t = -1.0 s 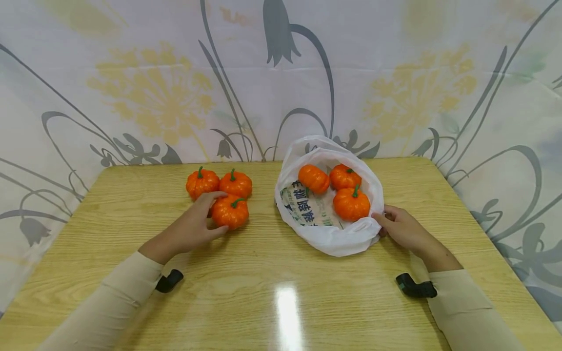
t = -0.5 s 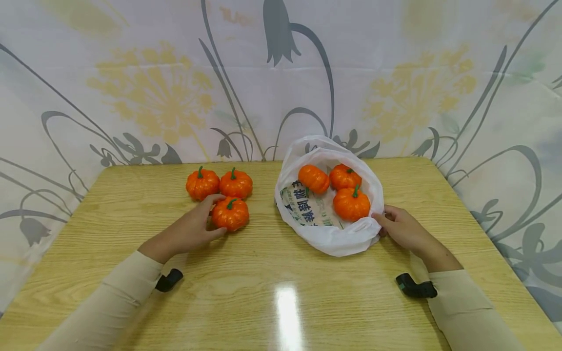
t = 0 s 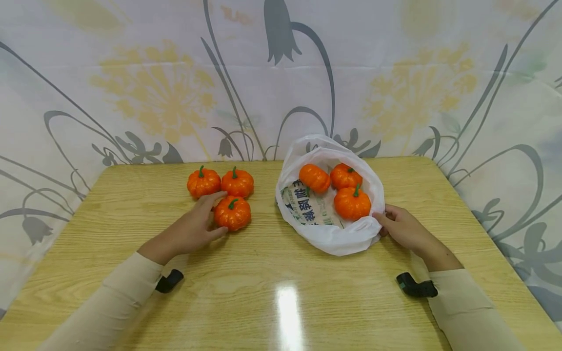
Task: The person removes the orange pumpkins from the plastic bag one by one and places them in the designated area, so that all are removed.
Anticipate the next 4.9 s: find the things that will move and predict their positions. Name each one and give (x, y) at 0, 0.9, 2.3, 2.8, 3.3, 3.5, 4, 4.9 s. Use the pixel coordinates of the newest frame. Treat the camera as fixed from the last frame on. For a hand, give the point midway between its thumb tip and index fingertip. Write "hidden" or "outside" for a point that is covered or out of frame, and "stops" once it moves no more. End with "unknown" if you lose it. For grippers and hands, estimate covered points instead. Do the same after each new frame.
left hand: (231, 210) (284, 195) (352, 196) (352, 202) (351, 203) (350, 203) (349, 204) (349, 209)

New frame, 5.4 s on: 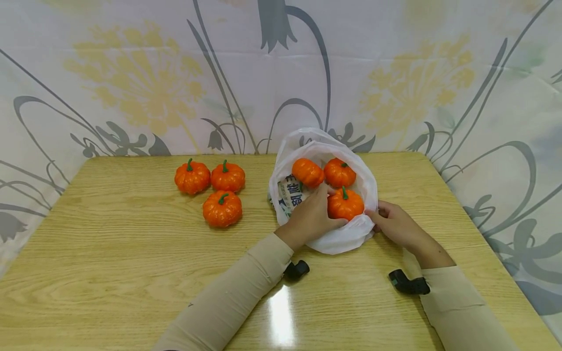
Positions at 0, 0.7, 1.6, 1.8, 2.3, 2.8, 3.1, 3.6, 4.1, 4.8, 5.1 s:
orange pumpkin: (346, 205) (345, 206) (344, 205) (344, 204) (344, 204) (329, 206) (321, 211) (302, 219) (273, 219) (226, 194) (205, 183)
left hand: (342, 205) (342, 206) (343, 205) (344, 200) (345, 201) (332, 202) (324, 208) (304, 220) (273, 220) (225, 194) (205, 181)

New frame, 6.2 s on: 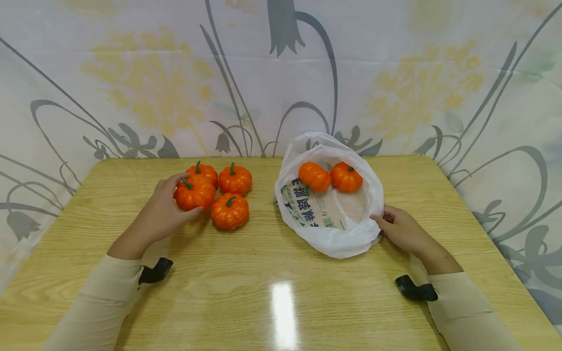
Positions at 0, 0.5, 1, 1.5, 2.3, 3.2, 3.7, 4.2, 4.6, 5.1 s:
left hand: (201, 191) (203, 196) (204, 199) (204, 198) (206, 182) (272, 167) (304, 168) (323, 175) (319, 181) (321, 184)

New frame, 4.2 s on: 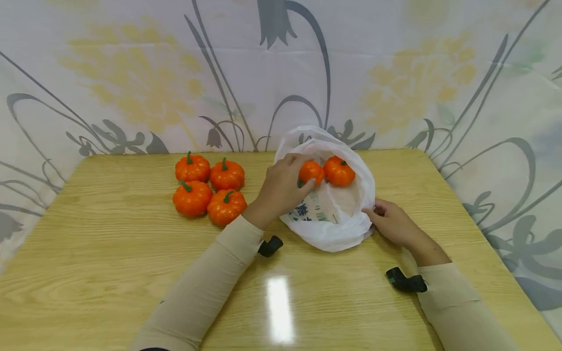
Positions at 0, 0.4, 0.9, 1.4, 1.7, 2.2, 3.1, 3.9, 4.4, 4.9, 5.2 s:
orange pumpkin: (310, 174) (309, 173) (310, 174) (307, 178) (306, 179) (306, 180) (307, 178) (311, 178) (305, 199) (283, 218) (266, 227)
left hand: (316, 170) (312, 176) (314, 179) (309, 178) (306, 179) (304, 181) (309, 180) (311, 178) (301, 195) (278, 211) (265, 218)

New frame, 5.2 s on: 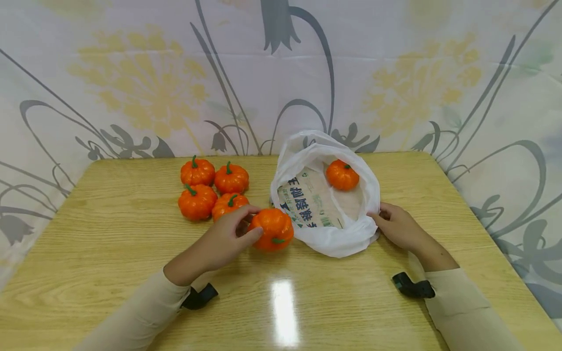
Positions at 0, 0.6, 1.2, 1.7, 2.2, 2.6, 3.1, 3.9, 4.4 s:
orange pumpkin: (270, 230) (265, 244) (264, 246) (267, 248) (267, 248) (265, 248) (257, 246) (209, 248) (191, 237)
left hand: (269, 221) (263, 230) (262, 231) (260, 232) (263, 225) (273, 242) (266, 240) (220, 246) (199, 234)

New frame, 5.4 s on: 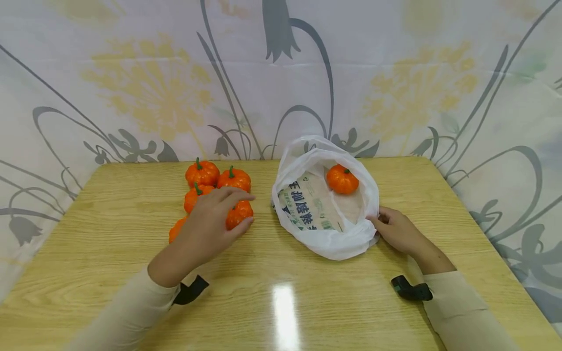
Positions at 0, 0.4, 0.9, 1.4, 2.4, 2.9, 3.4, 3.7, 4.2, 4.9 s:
orange pumpkin: (342, 179) (342, 179) (342, 179) (342, 179) (344, 180) (347, 185) (350, 189) (350, 191) (349, 192) (337, 188)
left hand: (256, 209) (297, 199) (326, 187) (338, 178) (342, 178) (344, 183) (343, 192) (346, 189) (347, 190) (333, 187)

